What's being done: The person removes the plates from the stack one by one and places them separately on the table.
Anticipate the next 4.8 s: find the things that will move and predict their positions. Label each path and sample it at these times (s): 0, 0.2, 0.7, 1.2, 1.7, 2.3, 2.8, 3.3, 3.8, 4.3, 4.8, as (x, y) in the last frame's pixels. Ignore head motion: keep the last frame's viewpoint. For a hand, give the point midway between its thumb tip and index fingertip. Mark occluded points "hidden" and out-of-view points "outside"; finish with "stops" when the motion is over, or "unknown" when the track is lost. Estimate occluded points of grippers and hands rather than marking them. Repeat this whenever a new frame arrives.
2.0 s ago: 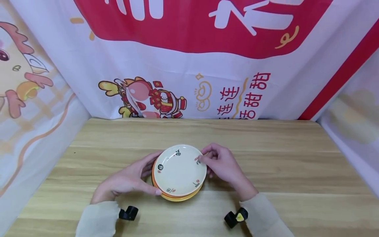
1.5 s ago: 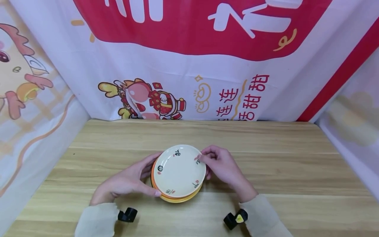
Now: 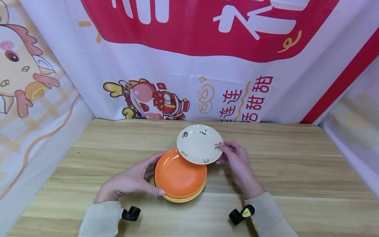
small white patterned plate: (200, 144) (203, 142) (210, 138) stops
right hand: (217, 143) (219, 143) (225, 143) (226, 145) (225, 146) (225, 147) (225, 148) (225, 148) (225, 147) (228, 144) (216, 147)

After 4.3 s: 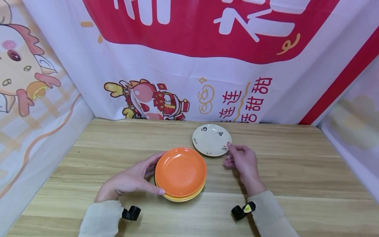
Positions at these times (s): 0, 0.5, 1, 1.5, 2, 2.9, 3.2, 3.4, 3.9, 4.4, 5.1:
orange plate: (181, 172) (181, 172) (181, 172) (181, 172) (184, 172) (188, 171) stops
right hand: (227, 144) (215, 147) (198, 160) (198, 163) (200, 162) (202, 159) stops

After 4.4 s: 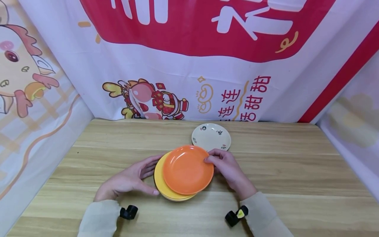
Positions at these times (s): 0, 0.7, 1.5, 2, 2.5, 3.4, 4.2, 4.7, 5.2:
orange plate: (188, 170) (189, 170) (190, 167) (208, 166) (231, 175) (237, 183) stops
right hand: (202, 156) (202, 157) (204, 155) (220, 155) (240, 164) (246, 172) stops

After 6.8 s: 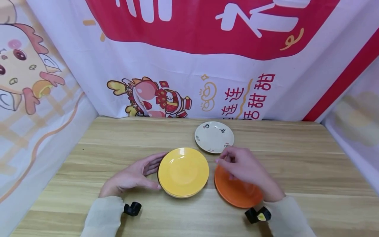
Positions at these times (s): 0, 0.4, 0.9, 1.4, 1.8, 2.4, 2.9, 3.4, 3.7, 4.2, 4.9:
yellow plate: (184, 172) (184, 172) (184, 171) (183, 171) (184, 171) (185, 171) (186, 171) (187, 171) (187, 170) (189, 168) (192, 165)
right hand: (215, 161) (201, 164) (200, 167) (200, 167) (201, 167) (202, 166) (203, 166) (204, 162) (204, 162) (205, 159) (207, 153)

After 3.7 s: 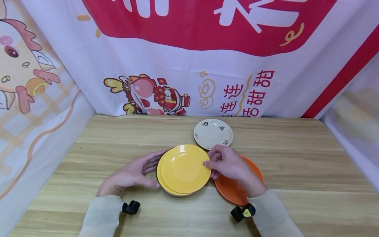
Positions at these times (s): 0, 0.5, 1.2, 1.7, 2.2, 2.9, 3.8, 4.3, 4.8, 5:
yellow plate: (186, 169) (187, 167) (191, 163) (196, 156) (215, 148) (238, 139) (257, 138) (260, 140) stops
right hand: (203, 160) (204, 157) (206, 151) (213, 147) (232, 144) (253, 142) (270, 143) (273, 144) stops

